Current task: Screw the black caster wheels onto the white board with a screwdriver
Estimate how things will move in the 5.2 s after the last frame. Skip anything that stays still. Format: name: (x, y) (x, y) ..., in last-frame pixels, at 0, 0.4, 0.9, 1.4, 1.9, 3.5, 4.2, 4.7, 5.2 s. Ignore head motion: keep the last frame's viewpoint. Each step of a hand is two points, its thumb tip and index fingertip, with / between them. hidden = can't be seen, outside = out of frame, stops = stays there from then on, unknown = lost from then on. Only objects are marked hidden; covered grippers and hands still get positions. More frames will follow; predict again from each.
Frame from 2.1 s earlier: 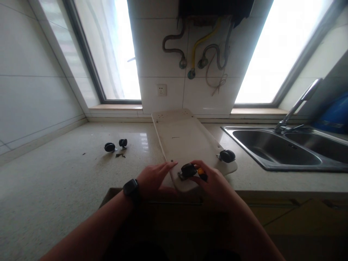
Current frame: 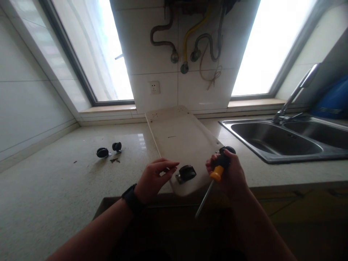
orange and black screwdriver: (215, 175) (211, 163) (209, 163) (208, 163) (208, 165) (210, 170) (219, 161) (190, 161) (183, 161)
small dark screw: (171, 170) (176, 179) (173, 174) (172, 173) hidden hidden (175, 173) (171, 179) (169, 179)
left hand: (175, 170)/(180, 163) (177, 179)/(177, 161) (173, 177)/(176, 161) (172, 177)/(179, 160) (169, 177)/(179, 159) (170, 176)/(182, 164) (173, 184)/(172, 169) stops

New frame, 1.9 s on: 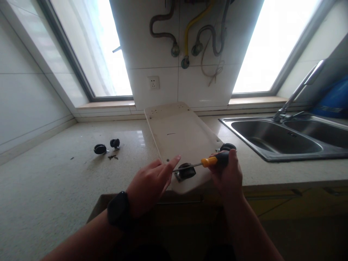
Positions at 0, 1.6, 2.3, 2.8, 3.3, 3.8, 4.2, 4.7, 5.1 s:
orange and black screwdriver: (208, 162) (210, 168) (220, 159) (190, 159) (183, 159) (179, 160) (173, 157) (171, 161) (174, 160)
small dark screw: hidden hidden (174, 171) (169, 178) (167, 178) (164, 180) (164, 182) (161, 185) (161, 184)
left hand: (167, 175)/(179, 157) (169, 174)/(181, 162) (172, 182)/(171, 166) stops
right hand: (235, 149)/(222, 154) (243, 163)/(230, 161) (265, 140)/(244, 143) (196, 140)/(198, 140) (184, 150)/(189, 146) (180, 157)/(176, 134) (179, 146)/(162, 132) (175, 158)/(159, 134) (185, 153)/(167, 133)

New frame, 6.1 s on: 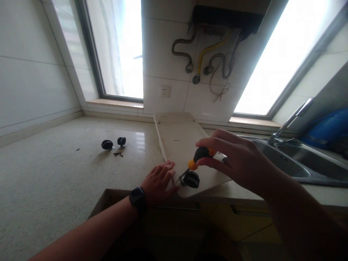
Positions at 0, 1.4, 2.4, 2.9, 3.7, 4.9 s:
right hand: (201, 162)/(195, 147) (198, 156)/(186, 142) (198, 159)/(185, 142) (204, 159)/(193, 131) (201, 152)/(195, 135) (203, 156)/(190, 134)

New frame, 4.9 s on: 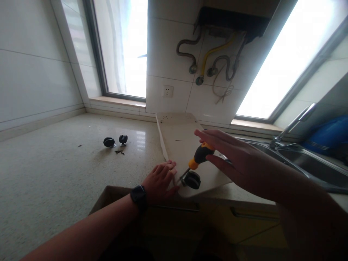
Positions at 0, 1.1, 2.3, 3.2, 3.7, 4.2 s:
left hand: (178, 187)/(178, 173) (178, 187)/(179, 172) (193, 170)/(187, 172) (200, 169)/(196, 165) (206, 175)/(199, 160) (199, 172)/(201, 167)
right hand: (207, 156)/(195, 135) (198, 155)/(192, 132) (198, 152)/(189, 128) (191, 160)/(190, 145) (199, 151)/(202, 139) (205, 165)/(192, 148)

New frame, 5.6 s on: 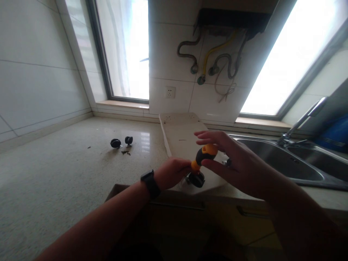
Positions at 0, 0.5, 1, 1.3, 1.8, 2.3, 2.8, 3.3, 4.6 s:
right hand: (204, 160)/(200, 143) (204, 152)/(199, 139) (210, 157)/(195, 144) (204, 152)/(199, 141) (206, 155)/(194, 140) (199, 149)/(197, 136) (204, 150)/(194, 135) (197, 146)/(204, 143) (191, 153)/(200, 147)

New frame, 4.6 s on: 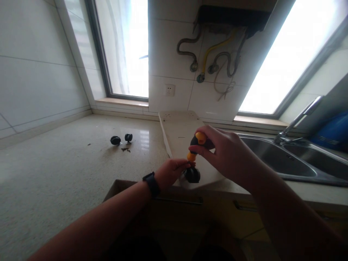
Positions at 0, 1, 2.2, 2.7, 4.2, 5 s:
orange and black screwdriver: (192, 155) hidden (202, 168) (200, 153) (200, 158) (200, 155)
black caster wheel: (192, 175) (190, 173) (172, 168) stops
small dark screw: hidden hidden hidden hidden (124, 151) (140, 148)
left hand: (192, 165)/(196, 165) (190, 179)/(196, 161) (169, 167)/(179, 163) (133, 141)/(135, 141) (124, 151)/(124, 152) (145, 148)/(145, 148)

